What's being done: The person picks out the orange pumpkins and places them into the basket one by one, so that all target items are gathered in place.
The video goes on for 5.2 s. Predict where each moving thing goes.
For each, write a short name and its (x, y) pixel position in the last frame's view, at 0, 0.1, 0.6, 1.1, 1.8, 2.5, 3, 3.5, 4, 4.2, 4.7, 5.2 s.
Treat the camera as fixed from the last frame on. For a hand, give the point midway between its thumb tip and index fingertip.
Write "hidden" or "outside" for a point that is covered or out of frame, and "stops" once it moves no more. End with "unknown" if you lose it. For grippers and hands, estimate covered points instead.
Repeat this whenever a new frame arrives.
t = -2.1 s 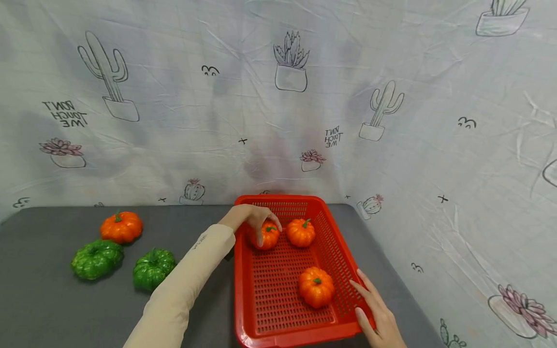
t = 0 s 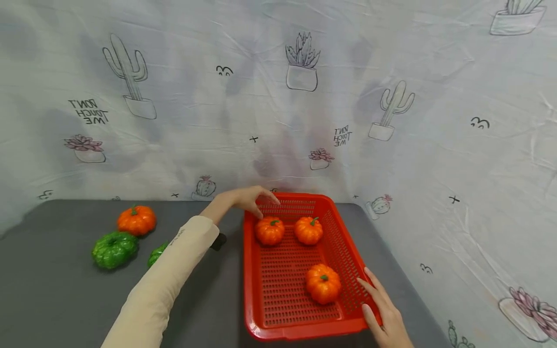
orange pumpkin: (137, 220) (137, 220) (137, 220) (137, 220) (161, 234) (162, 233) (167, 225) (170, 221) (185, 225) (199, 228) (243, 241) (275, 255)
left hand: (267, 212) (262, 208) (199, 204) (159, 202) (169, 213) (170, 228) (175, 219) (178, 217) (193, 223) (208, 227) (254, 243) (284, 260)

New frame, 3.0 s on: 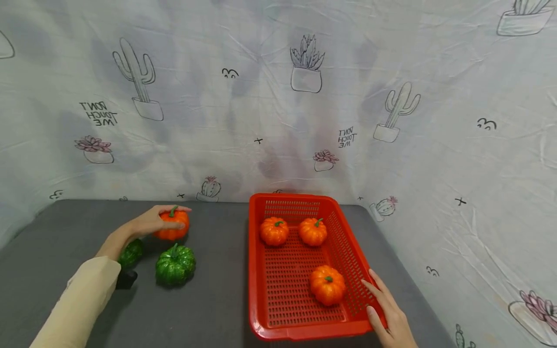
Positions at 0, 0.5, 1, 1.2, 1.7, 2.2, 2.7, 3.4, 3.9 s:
orange pumpkin: (172, 224) (175, 221) (190, 225) (204, 228) (247, 242) (279, 256) (290, 261) (287, 282) (286, 285)
left hand: (181, 218) (184, 217) (199, 223) (213, 227) (258, 243) (288, 261) (298, 267) (292, 292) (291, 294)

